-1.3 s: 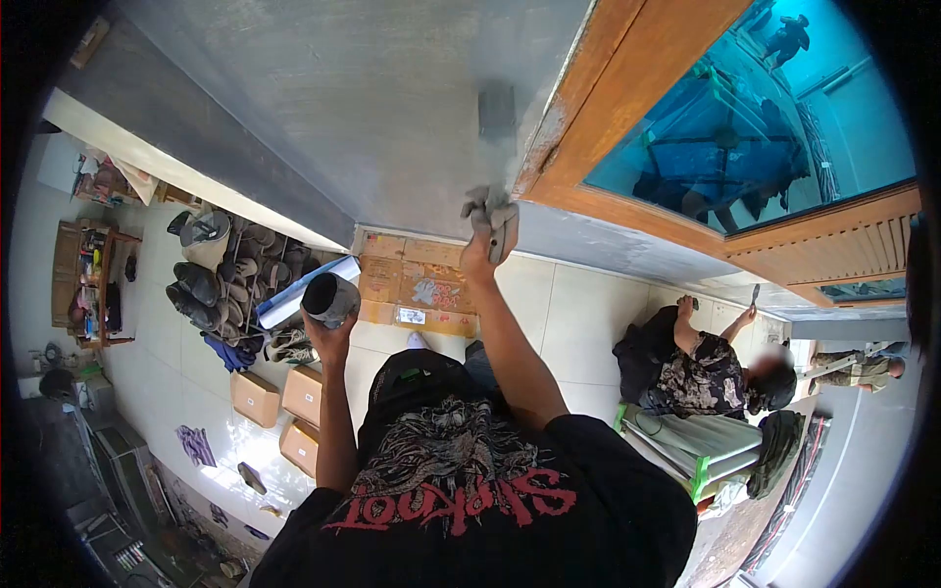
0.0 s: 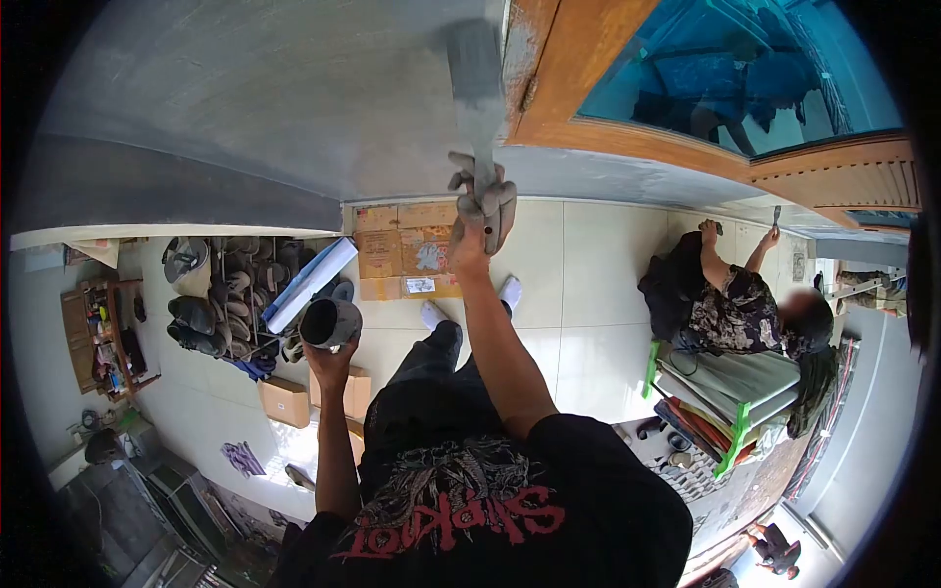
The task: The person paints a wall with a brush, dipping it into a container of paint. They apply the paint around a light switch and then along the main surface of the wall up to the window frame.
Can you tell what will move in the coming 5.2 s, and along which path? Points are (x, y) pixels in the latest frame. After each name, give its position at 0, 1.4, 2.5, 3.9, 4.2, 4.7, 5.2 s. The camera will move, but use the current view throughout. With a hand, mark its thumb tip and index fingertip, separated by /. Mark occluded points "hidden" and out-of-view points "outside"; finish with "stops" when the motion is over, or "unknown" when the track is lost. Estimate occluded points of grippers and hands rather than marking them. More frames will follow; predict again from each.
paint brush: (479, 125) (472, 143) (482, 191) (477, 162) (477, 203) (474, 194) (467, 182)
gray paint container: (331, 323) (345, 316) (370, 322) (359, 323) (358, 322) (363, 329) (356, 332)
left hand: (356, 336)/(317, 313) (368, 328)/(334, 305) (396, 335)/(361, 309) (384, 334)/(351, 311) (384, 332)/(350, 310) (388, 338)/(353, 317) (384, 342)/(340, 321)
right hand: (462, 197)/(481, 194) (455, 193)/(457, 185) (472, 226)/(471, 216) (465, 209)/(465, 199) (468, 225)/(470, 219) (463, 224)/(467, 213) (452, 228)/(455, 220)

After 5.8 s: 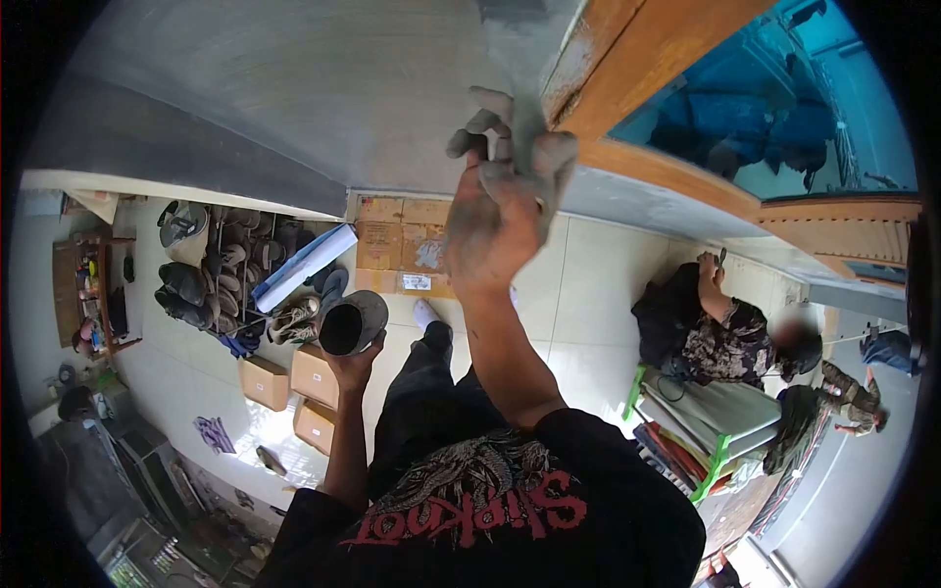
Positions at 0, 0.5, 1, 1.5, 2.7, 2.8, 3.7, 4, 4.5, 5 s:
paint brush: (522, 81) (465, 155) (463, 66) outside hidden hidden hidden hidden hidden hidden
gray paint container: (353, 323) (330, 343) (317, 339) (309, 336) (267, 329) (268, 322) (264, 299) (275, 289) (297, 305) (299, 277)
left hand: (379, 335)/(337, 309) (360, 352)/(310, 330) (347, 350)/(297, 326) (341, 348)/(291, 319) (298, 346)/(250, 315) (300, 341)/(252, 309) (296, 320)/(242, 290) (306, 310)/(252, 275) (335, 326)/(270, 284) (334, 303)/(273, 259)
right hand: (476, 165)/(491, 141) (450, 201)/(460, 203) (453, 130)/(488, 91) (511, 46)/(526, 29) unknown

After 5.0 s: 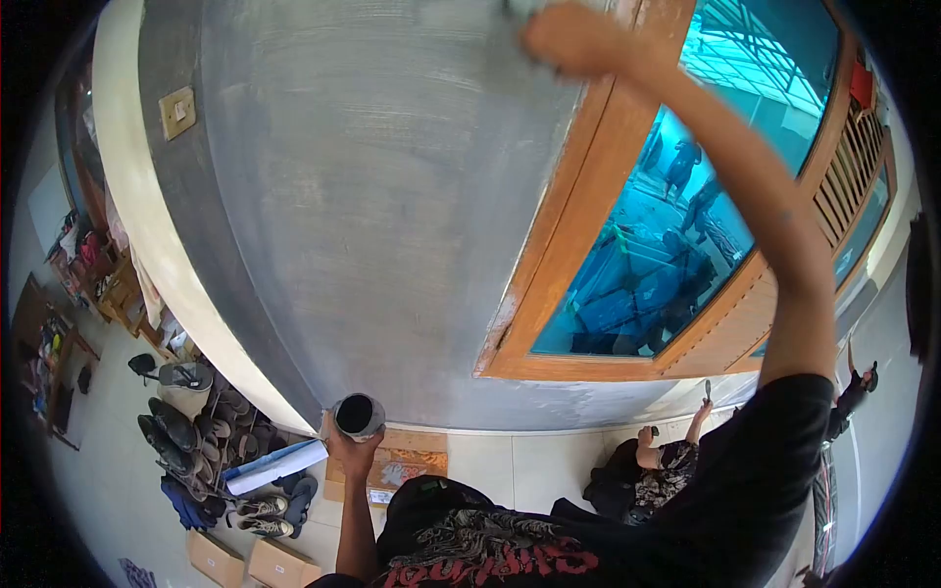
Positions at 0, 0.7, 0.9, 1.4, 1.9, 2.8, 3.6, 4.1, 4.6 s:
paint brush: (522, 18) (421, 263) (455, 93) (421, 219) (416, 309) (423, 362) (513, 202) (446, 374) (458, 391)
gray paint container: (359, 417) (338, 432) (327, 430) (322, 425) (311, 430) (314, 438) (314, 434) stops
left hand: (383, 434)/(339, 405) (361, 450)/(321, 417) (351, 447)/(310, 416) (343, 442)/(304, 412) (331, 447)/(298, 417) (334, 453)/(305, 425) (333, 449)/(305, 424) (323, 451)/(296, 428) (324, 449)/(298, 424)
right hand: (535, 92)/(534, 88) (443, 287)/(440, 277) (474, 97)/(469, 80) (430, 266)/(429, 257) (434, 337)/(436, 330) (417, 394)/(419, 388) (509, 229)/(501, 217) (439, 405)/(445, 400) (445, 407)/(448, 402)

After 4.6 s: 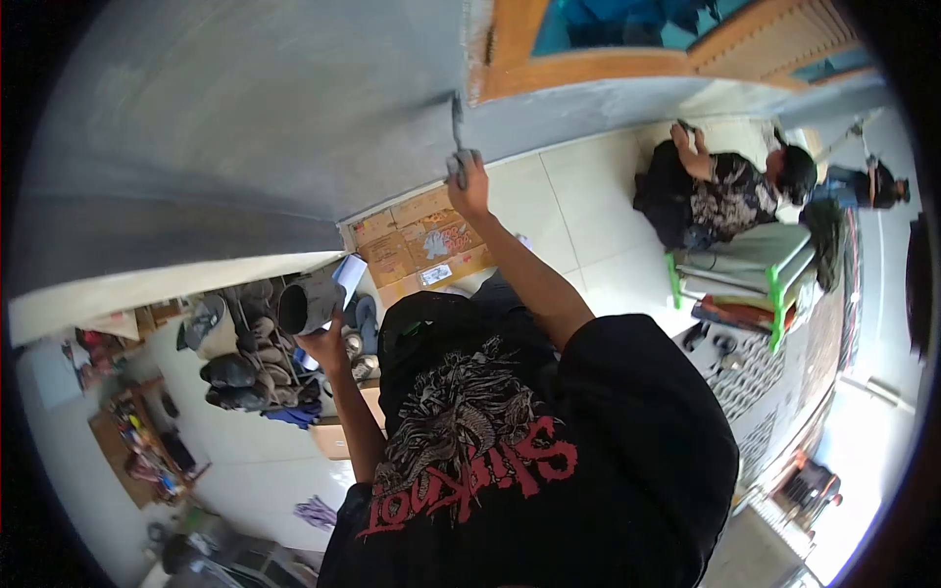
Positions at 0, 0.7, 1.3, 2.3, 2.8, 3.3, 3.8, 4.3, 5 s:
paint brush: (459, 138) (392, 135) (370, 95) (452, 164) (428, 84) outside (444, 142) outside outside
gray paint container: (310, 304) (306, 289) (320, 283) (327, 275) (337, 300) (351, 280) (358, 296) (347, 288) (334, 301)
left hand: (337, 308)/(296, 301) (336, 291)/(296, 284) (351, 284)/(306, 274) (354, 278)/(313, 275) (367, 297)/(320, 298) (385, 281)/(336, 277) (386, 296)/(340, 299) (381, 285)/(332, 283) (368, 302)/(319, 296)
right hand: (451, 166)/(452, 158) (404, 182)/(400, 171) (389, 149)/(388, 127) (450, 175)/(443, 179) (419, 100)/(415, 105) outside (443, 157)/(444, 161) (373, 4)/outside (412, 47)/(408, 43)

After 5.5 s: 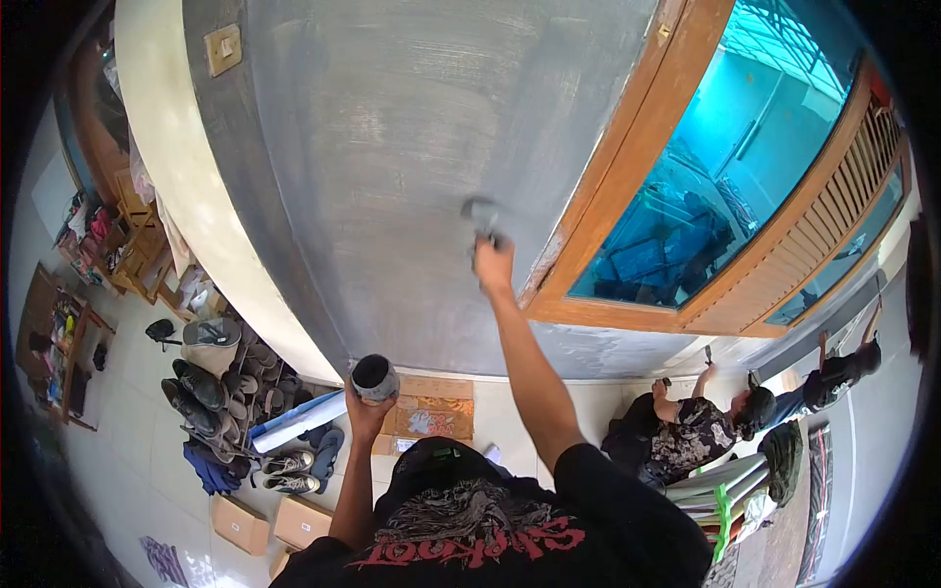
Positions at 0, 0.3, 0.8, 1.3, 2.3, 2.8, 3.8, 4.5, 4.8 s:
paint brush: (485, 226) (546, 32) (472, 254) (504, 168) (464, 274) outside (544, 215) hidden outside
gray paint container: (375, 378) (369, 374) (372, 370) (374, 358) (374, 354) (379, 353) (390, 351) stops
left hand: (394, 398)/(367, 369) (389, 393)/(360, 366) (391, 388)/(365, 360) (393, 373)/(366, 348) (396, 373)/(365, 344) (397, 371)/(364, 342) (409, 371)/(381, 339) (412, 367)/(384, 335) (404, 367)/(377, 337)
right hand: (478, 233)/(476, 240) (531, 58)/(525, 63) (462, 277)/(464, 285) (489, 185)/(493, 185) (469, 276)/(465, 289) outside (540, 231)/(537, 235) outside (547, 33)/(551, 40)

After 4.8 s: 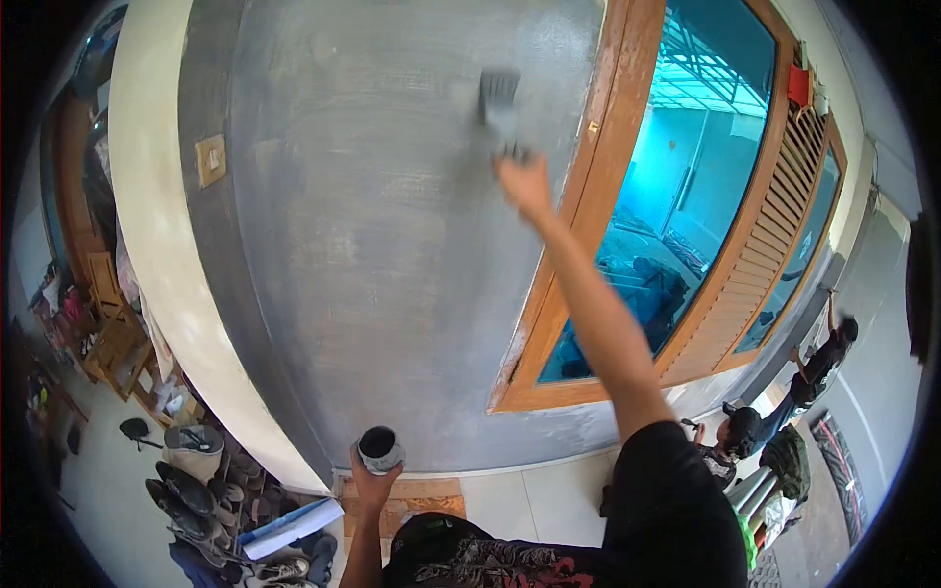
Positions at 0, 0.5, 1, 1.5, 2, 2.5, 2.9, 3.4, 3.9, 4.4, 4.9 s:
paint brush: (503, 118) (465, 119) (466, 72) (430, 397) (443, 164) (426, 301) (416, 370) (402, 113) (410, 265) (389, 330) (371, 93)
gray paint container: (381, 450) (368, 454) (366, 464) (349, 502) (333, 503) (322, 483) (325, 487) (303, 473) (310, 470) (312, 454) (304, 431)
left hand: (401, 466)/(372, 441) (390, 470)/(358, 446) (388, 479)/(354, 455) (375, 520)/(341, 493) (355, 523)/(325, 493) (343, 502)/(315, 474) (345, 506)/(318, 478) (326, 491)/(298, 463) (328, 488)/(303, 460) (329, 474)/(304, 444) (319, 451)/(299, 420)
right hand: (497, 157)/(501, 162) (475, 125)/(477, 141) (474, 89)/(468, 109) (428, 393)/(426, 401) (432, 175)/(434, 187) (426, 324)/(424, 330) (413, 382)/(414, 387) (400, 108)/(404, 123) (408, 295)/(411, 299) (386, 343)/(384, 349) (364, 62)/(365, 77)

